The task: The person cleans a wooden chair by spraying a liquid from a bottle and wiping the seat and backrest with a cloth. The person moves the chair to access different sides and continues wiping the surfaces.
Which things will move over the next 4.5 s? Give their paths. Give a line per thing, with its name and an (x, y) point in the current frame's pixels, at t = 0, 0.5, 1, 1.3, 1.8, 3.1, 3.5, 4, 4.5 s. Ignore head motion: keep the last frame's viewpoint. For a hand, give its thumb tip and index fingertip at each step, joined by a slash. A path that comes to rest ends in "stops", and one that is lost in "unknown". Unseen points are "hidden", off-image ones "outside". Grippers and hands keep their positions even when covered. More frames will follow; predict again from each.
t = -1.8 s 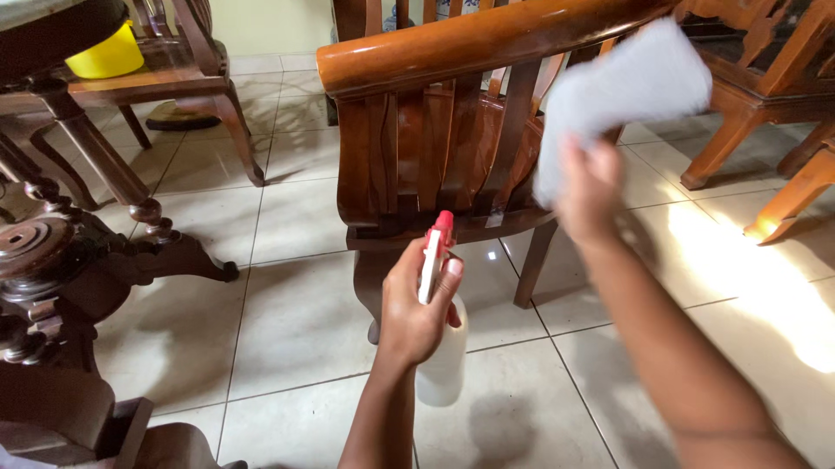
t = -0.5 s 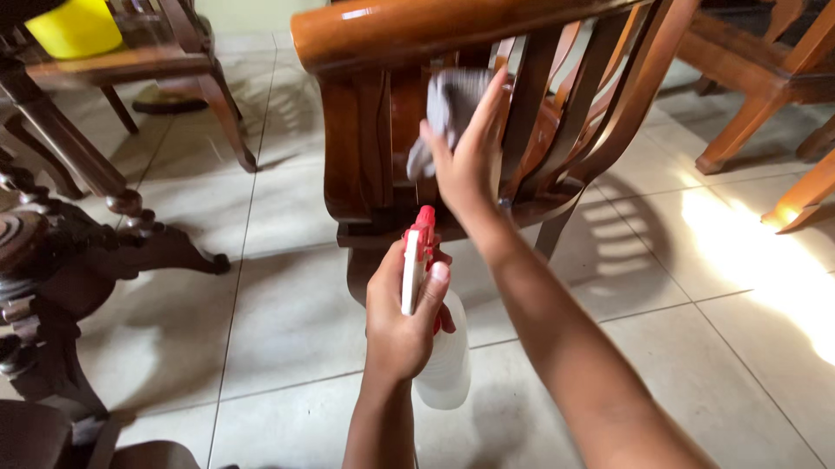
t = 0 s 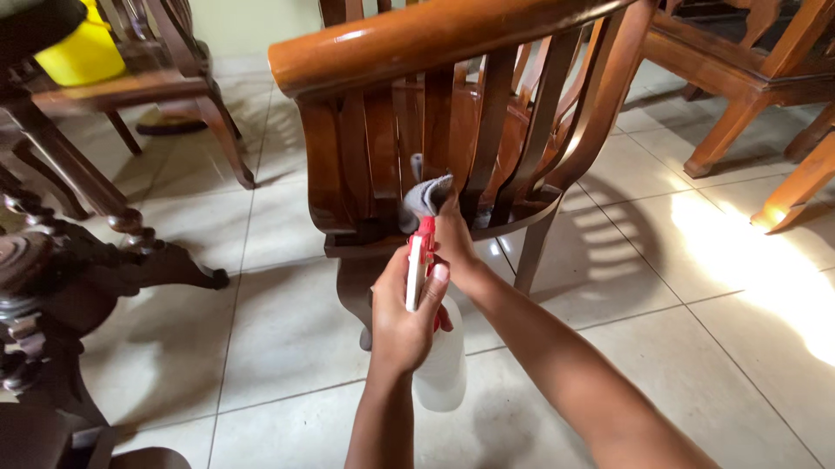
white spray bottle with red nozzle: (437, 326) (449, 330) (464, 329) (455, 324) (461, 324) (512, 298) (513, 298) (542, 310) (551, 296)
gray cleaning cloth: (427, 193) (581, 123) (485, 85) (472, 139) (470, 181) (516, 124) (533, 116) (569, 164) (713, 67)
left hand: (445, 266)/(440, 249) (462, 267)/(458, 264) (473, 276)/(469, 255) (472, 273)/(465, 250) (474, 267)/(471, 248) (545, 218)/(535, 210) (544, 222)/(536, 211) (564, 237)/(555, 231) (571, 237)/(559, 237)
right hand: (418, 213)/(444, 183) (635, 122)/(600, 100) (450, 130)/(494, 85) (452, 147)/(509, 116) (447, 184)/(498, 157) (488, 125)/(535, 85) (514, 133)/(568, 104) (574, 171)/(580, 153) (756, 55)/(744, 20)

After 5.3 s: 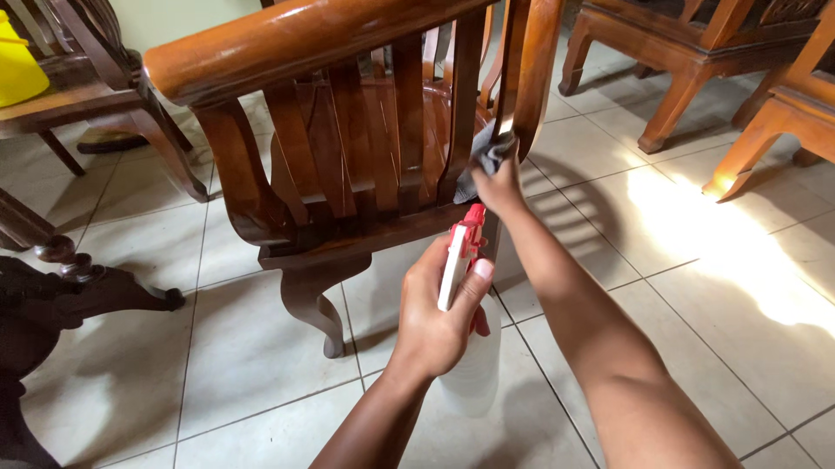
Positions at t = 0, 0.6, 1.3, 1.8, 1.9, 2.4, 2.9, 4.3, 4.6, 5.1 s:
white spray bottle with red nozzle: (467, 323) (474, 320) (485, 323) (479, 323) (474, 324) (485, 330) (498, 333) outside outside outside
gray cleaning cloth: (485, 159) (515, 157) (566, 168) (571, 20) (562, 54) (572, 49) (571, 61) outside hidden hidden
left hand: (489, 263)/(483, 246) (485, 255)/(480, 234) (499, 262)/(496, 254) (520, 263)/(513, 246) (519, 262)/(511, 247) (531, 260)/(522, 248) (535, 262)/(529, 248) unknown
right hand: (472, 165)/(487, 146) (501, 146)/(526, 119) (578, 159)/(576, 139) (552, 74)/(568, 9) (529, 120)/(541, 74) (542, 68)/(565, 33) (549, 105)/(568, 49) outside unknown

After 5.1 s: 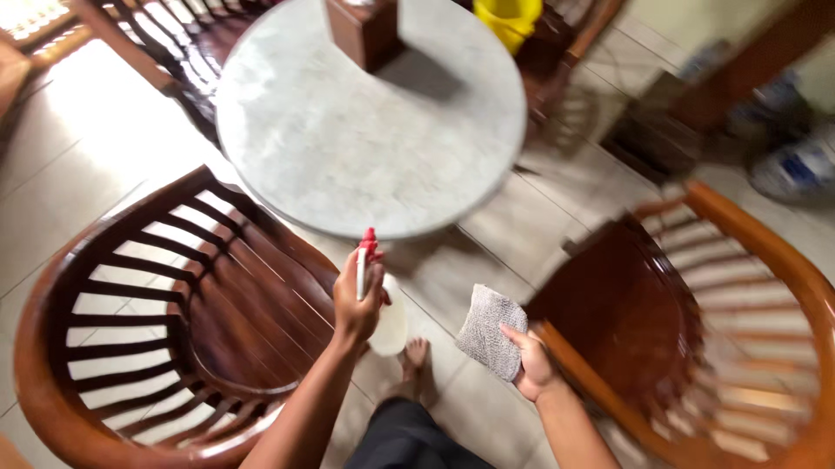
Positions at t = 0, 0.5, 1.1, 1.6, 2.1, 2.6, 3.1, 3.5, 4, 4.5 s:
white spray bottle with red nozzle: (381, 300) (374, 237) (333, 231) (303, 198) stops
gray cleaning cloth: (493, 331) (420, 175) (433, 158) stops
orange-brown wooden chair with curved slatted back: (665, 332) (665, 332) (665, 332) (665, 332) (665, 332) (674, 313) (662, 315) (657, 315) (682, 298) (654, 321)
left hand: (380, 262)/(376, 243) (364, 161)/(348, 141) (362, 146)/(341, 131) (386, 199)/(355, 189) (570, 342)/(552, 340) (594, 333)/(580, 338) (616, 352)/(605, 355) (625, 355)/(602, 347) (622, 287)/(605, 276) (600, 243)/(587, 228)
right hand: (503, 321)/(486, 310) (434, 182)/(432, 179) (546, 340)/(555, 348) outside (824, 460)/(814, 457) outside (798, 257)/(811, 246) (792, 254)/(797, 244) outside (829, 374)/(833, 378)

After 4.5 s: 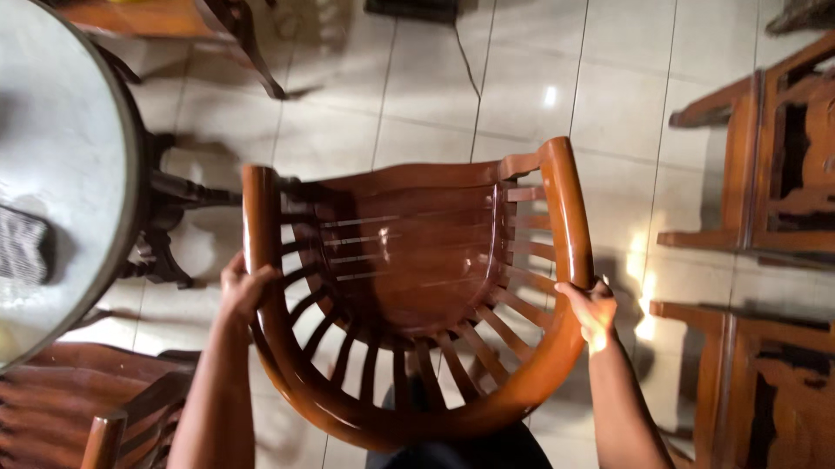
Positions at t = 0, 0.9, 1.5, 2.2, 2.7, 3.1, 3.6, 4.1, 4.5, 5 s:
white spray bottle with red nozzle: (4, 345) (4, 345) (4, 345) (4, 345) (4, 345) outside outside outside (269, 455) (308, 393)
gray cleaning cloth: (21, 245) (21, 245) (21, 245) (21, 245) (21, 245) (65, 307) (263, 414) outside (411, 456) (391, 413)
orange-brown wooden chair with curved slatted back: (415, 280) (422, 259) (434, 258) (469, 222) stops
left hand: (275, 269)/(261, 248) (301, 204)/(295, 184) (304, 240)/(285, 213) outside outside outside outside outside/(240, 462) (290, 444)/(300, 418) (311, 393)/(327, 371)
right hand: (559, 284)/(570, 278) (554, 293)/(563, 290) (552, 291)/(569, 293) (394, 301)/(388, 283) (53, 301)/(43, 259) (24, 328)/(42, 304) (256, 433)/(257, 410) outside (410, 467)/(432, 448) (394, 422)/(411, 412)

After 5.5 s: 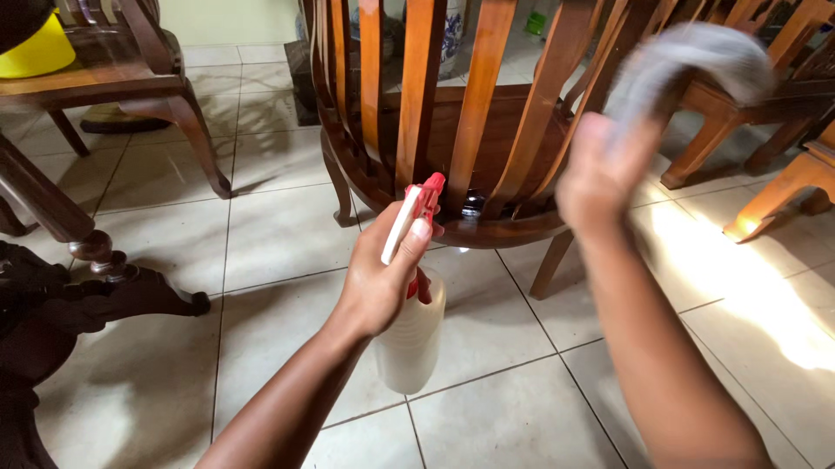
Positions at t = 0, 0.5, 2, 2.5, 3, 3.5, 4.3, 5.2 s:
white spray bottle with red nozzle: (411, 297) (410, 293) (431, 294) (415, 314) (362, 366) (368, 350) (402, 358) (439, 389)
gray cleaning cloth: (685, 72) (462, 138) (505, 67) (479, 196) (601, 239) (444, 233) (495, 246) (599, 234)
left hand: (426, 222)/(436, 207) (425, 209)/(434, 207) (448, 218)/(455, 197) (443, 228)/(452, 225) (413, 272)/(410, 298) (399, 266)/(408, 263) (447, 277)/(448, 275) (513, 288)/(499, 286)
right hand: (588, 114)/(630, 75) (434, 158)/(452, 114) (498, 64)/(502, 57) (462, 205)/(471, 201) (606, 223)/(613, 218) (427, 269)/(416, 250) (481, 257)/(465, 244) (596, 243)/(599, 221)

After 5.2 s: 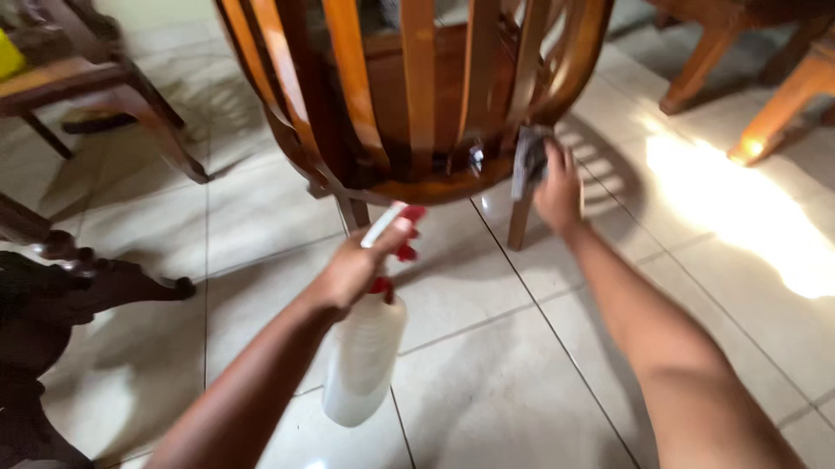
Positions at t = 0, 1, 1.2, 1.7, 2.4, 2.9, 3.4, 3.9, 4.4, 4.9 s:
white spray bottle with red nozzle: (367, 326) (346, 258) (353, 269) (364, 270) (370, 276) (375, 277) (382, 267) (416, 276) (436, 274) (433, 265)
gray cleaning cloth: (530, 159) (552, 191) (609, 139) (598, 64) (437, 16) (442, 129) (447, 73) (501, 124) (626, 60) (494, 3)
left hand: (402, 219)/(409, 221) (356, 237)/(366, 209) (359, 233)/(373, 224) (374, 228)/(383, 220) (373, 221)/(384, 210) (376, 226)/(387, 218) (388, 225)/(397, 208) (426, 239)/(430, 210) (445, 239)/(446, 232) (440, 231)/(440, 200)
right hand: (542, 172)/(543, 146) (574, 179)/(575, 166) (633, 134)/(619, 121) (636, 20)/(614, 4) (408, 34)/outside (422, 138)/(420, 121) (429, 83)/(443, 58) (516, 120)/(505, 110) (640, 52)/(632, 22) (473, 23)/(474, 8)

